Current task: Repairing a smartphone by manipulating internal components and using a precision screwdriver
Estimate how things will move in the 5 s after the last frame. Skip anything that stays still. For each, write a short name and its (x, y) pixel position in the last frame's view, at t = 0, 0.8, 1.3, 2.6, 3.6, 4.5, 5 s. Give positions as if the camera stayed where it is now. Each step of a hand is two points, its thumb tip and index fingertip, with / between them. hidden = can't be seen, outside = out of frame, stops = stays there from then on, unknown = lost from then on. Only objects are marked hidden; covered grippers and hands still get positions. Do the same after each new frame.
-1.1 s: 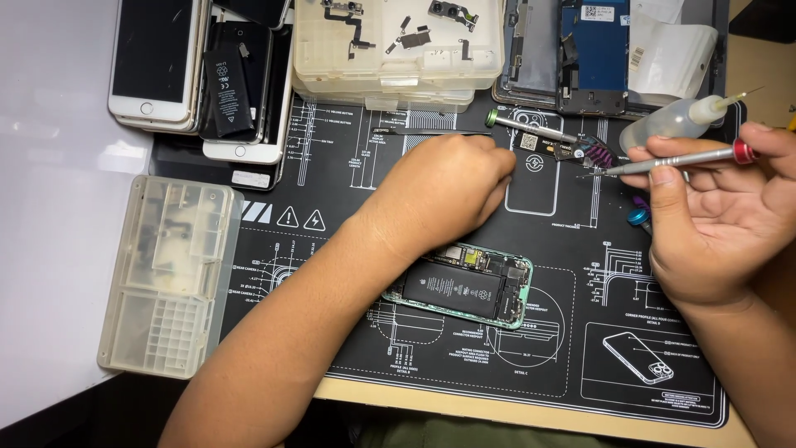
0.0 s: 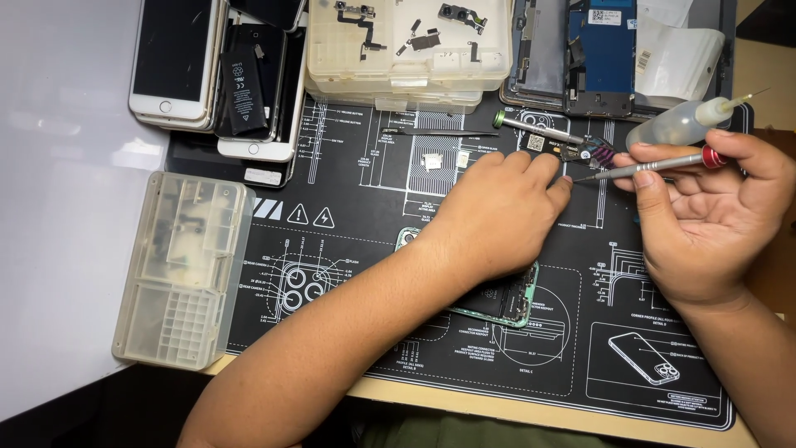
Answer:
silver precision screwdriver with red cap: (652, 165) (658, 237) (596, 246) (590, 242) (581, 238) (570, 229) (556, 223)
left hand: (550, 206)/(561, 184) (430, 184)/(437, 190) (429, 207)/(426, 214) (450, 219)/(449, 234) (466, 237)/(473, 257) stops
right hand: (646, 169)/(715, 147) (650, 244)/(742, 264) (590, 254)/(652, 233) (594, 252)/(647, 220) (586, 250)/(633, 214) (571, 241)/(618, 204) (560, 234)/(592, 190)

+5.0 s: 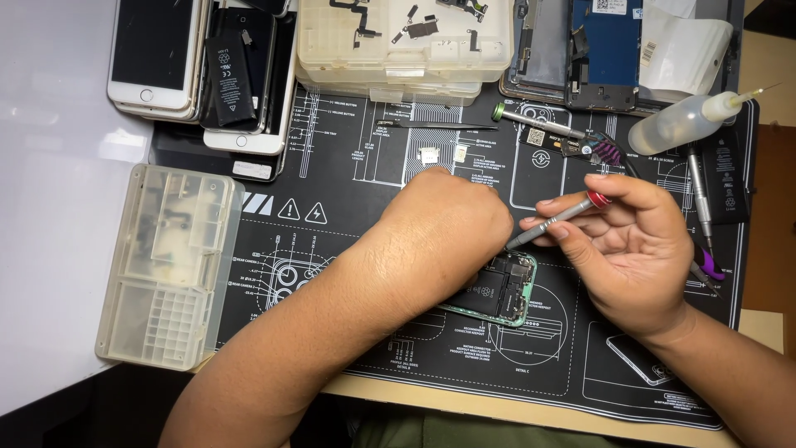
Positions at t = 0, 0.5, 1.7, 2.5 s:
silver precision screwdriver with red cap: (555, 221) (549, 213) (567, 211) (553, 198)
right hand: (559, 232)/(592, 187) (554, 223)/(581, 174) (575, 217)/(614, 174) (558, 199)/(587, 145)

